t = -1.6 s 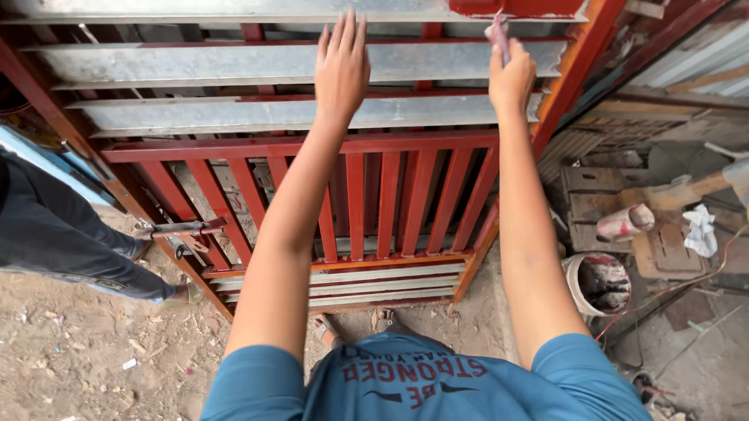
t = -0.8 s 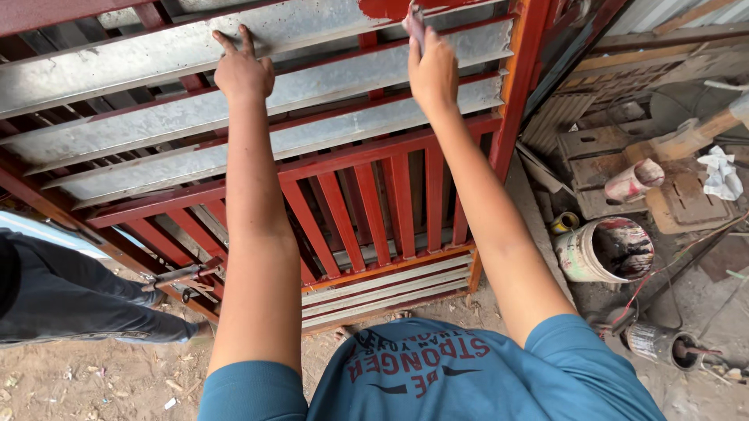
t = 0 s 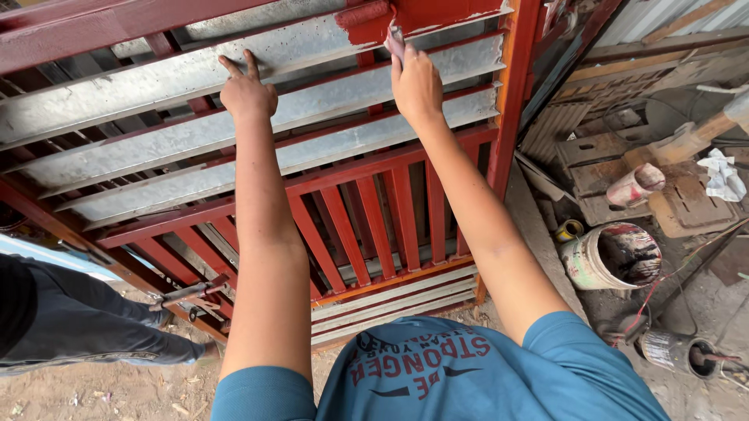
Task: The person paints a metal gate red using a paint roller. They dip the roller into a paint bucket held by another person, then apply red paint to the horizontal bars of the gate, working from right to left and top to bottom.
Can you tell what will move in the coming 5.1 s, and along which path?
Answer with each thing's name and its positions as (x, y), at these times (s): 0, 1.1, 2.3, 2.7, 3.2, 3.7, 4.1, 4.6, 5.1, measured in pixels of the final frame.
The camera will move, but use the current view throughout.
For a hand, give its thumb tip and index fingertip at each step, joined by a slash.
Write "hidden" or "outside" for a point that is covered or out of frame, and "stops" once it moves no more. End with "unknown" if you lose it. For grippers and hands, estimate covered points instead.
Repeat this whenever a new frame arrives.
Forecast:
small paint roller with pinkish handle: (392, 32) (508, 21) (476, 41) (462, 52) (445, 63) (470, 41) (348, 71) (350, 71) (408, 52)
left hand: (266, 81)/(244, 35) (270, 86)/(247, 39) (272, 84)/(249, 39) (268, 88)/(252, 43) (266, 88)/(251, 43) (185, 108)/(165, 80) (163, 124)/(165, 93) (163, 133)/(162, 97) (166, 138)/(164, 94)
right hand: (396, 57)/(406, 54) (505, 43)/(521, 33) (467, 73)/(485, 52) (458, 84)/(478, 69) (438, 96)/(452, 81) (465, 62)/(467, 50) (352, 96)/(351, 81) (355, 100)/(349, 77) (408, 64)/(420, 70)

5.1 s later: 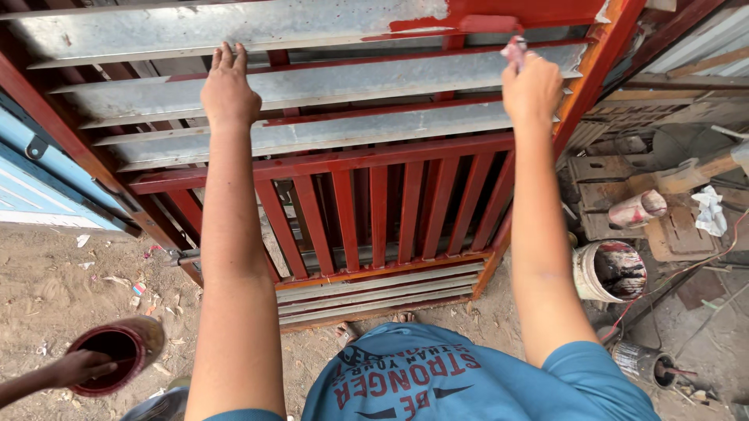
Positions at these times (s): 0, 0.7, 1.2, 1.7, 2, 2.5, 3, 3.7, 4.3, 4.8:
small paint roller with pinkish handle: (513, 46) (410, 40) (458, 54) (451, 50) (437, 52) (420, 47) (399, 30) (367, 40) (345, 40) (336, 47)
right hand: (511, 59)/(518, 66) (416, 68)/(425, 49) (453, 90)/(472, 65) (447, 90)/(459, 59) (433, 90)/(442, 54) (418, 84)/(425, 51) (398, 75)/(408, 44) (365, 86)/(372, 50) (348, 89)/(353, 53) (338, 100)/(341, 63)

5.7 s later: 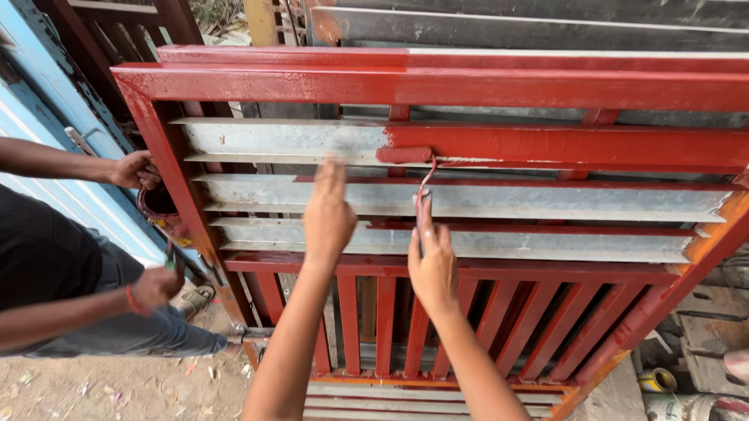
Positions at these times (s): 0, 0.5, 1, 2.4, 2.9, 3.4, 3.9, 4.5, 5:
small paint roller with pinkish handle: (424, 186) (401, 183) (376, 167) (311, 178) (286, 173) (248, 160) (244, 181) (219, 161) (230, 174)
left hand: (331, 201)/(337, 156) (300, 206)/(295, 162) (285, 203)/(292, 162) (242, 215)/(233, 169) (245, 213)/(233, 172) (257, 208)/(237, 175) (256, 208)/(241, 177) (243, 227)/(229, 195) (214, 227)/(188, 198)
right hand: (413, 230)/(427, 195) (391, 230)/(406, 193) (369, 218)/(382, 181) (303, 220)/(311, 180) (279, 221)/(291, 180) (246, 208)/(258, 169) (234, 224)/(248, 185) (223, 210)/(220, 172) (228, 215)/(231, 184)

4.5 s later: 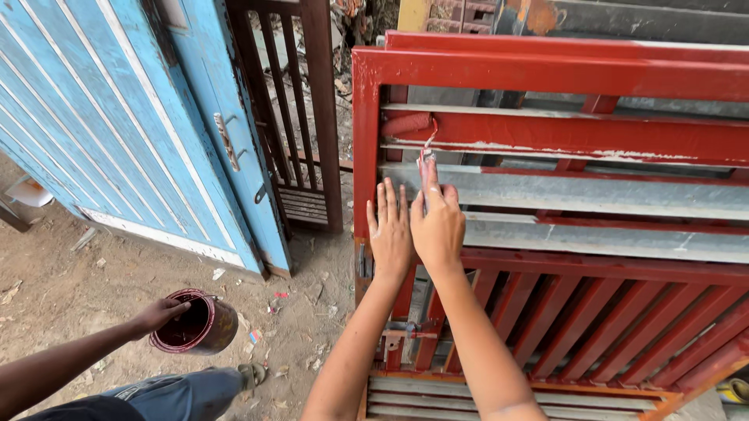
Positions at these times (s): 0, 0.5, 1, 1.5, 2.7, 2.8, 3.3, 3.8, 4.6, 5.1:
small paint roller with pinkish handle: (426, 149) (422, 163) (426, 160) (423, 149) (439, 165) (469, 168) (513, 174) (643, 180) (642, 188) outside
left hand: (408, 218)/(399, 185) (385, 217)/(368, 187) (417, 228)/(411, 202) (421, 225)/(415, 201) (401, 227)/(405, 198) (398, 229)/(404, 200) (402, 228)/(403, 203) (400, 223)/(400, 201) (404, 228)/(403, 205) (403, 233)/(398, 207)
right hand: (418, 199)/(432, 160) (410, 205)/(428, 173) (413, 208)/(431, 172) (412, 195)/(434, 164) (440, 207)/(443, 173) (470, 209)/(475, 175) (503, 215)/(513, 177) (644, 221)/(654, 185) (635, 221)/(649, 189) outside

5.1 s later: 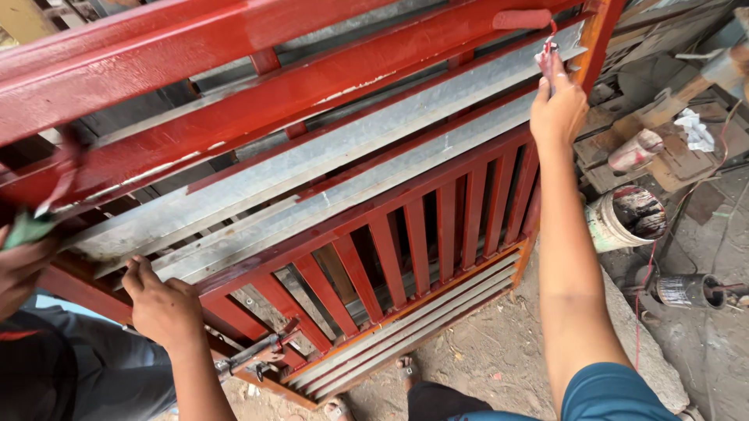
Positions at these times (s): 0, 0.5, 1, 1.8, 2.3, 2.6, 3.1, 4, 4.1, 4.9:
small paint roller with pinkish handle: (548, 48) (344, 117) (492, 59) (143, 182) (329, 113) (193, 164) (170, 185) (129, 180) (175, 154) (256, 160)
left hand: (163, 284)/(139, 260) (163, 281)/(137, 256) (163, 280)/(138, 253) (162, 278)/(135, 251) (164, 276)/(133, 252) (164, 278)/(137, 251) (169, 274)/(140, 248) (184, 264)/(154, 240) (179, 264)/(151, 237) (205, 287)/(163, 263)
right hand: (544, 76)/(554, 42) (358, 161)/(346, 122) (488, 94)/(491, 60) (197, 218)/(151, 191) (363, 150)/(336, 120) (247, 196)/(207, 174) (217, 221)/(181, 183) (152, 200)/(133, 174) (198, 180)/(201, 177) (287, 202)/(274, 170)

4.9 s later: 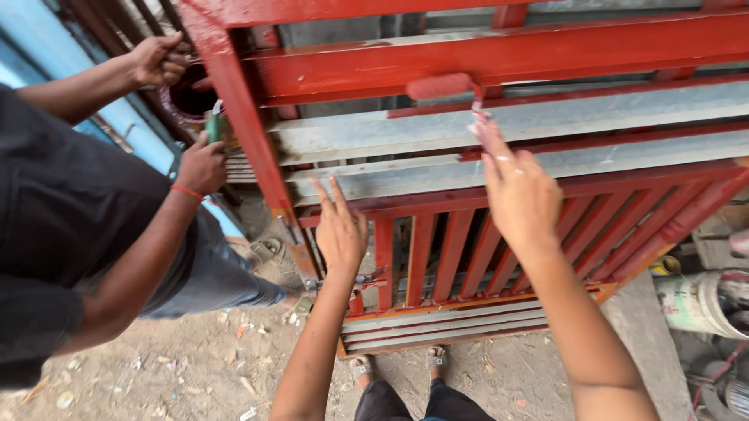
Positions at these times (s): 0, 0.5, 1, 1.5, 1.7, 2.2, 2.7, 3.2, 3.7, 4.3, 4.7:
small paint roller with pinkish handle: (477, 111) (478, 124) (656, 100) (620, 93) (727, 104) outside outside outside outside outside outside
left hand: (349, 212)/(327, 178) (342, 207)/(328, 175) (338, 212)/(327, 177) (336, 212)/(323, 177) (337, 209)/(323, 175) (336, 206)/(314, 176) (306, 222)/(309, 211) (313, 224)/(304, 204) (308, 230)/(298, 213) (303, 225)/(299, 215) (308, 221)/(301, 210)
right hand: (488, 160)/(491, 125) (499, 164)/(501, 132) (673, 132)/(676, 105) (642, 126)/(640, 100) (747, 142)/outside outside outside outside outside outside outside

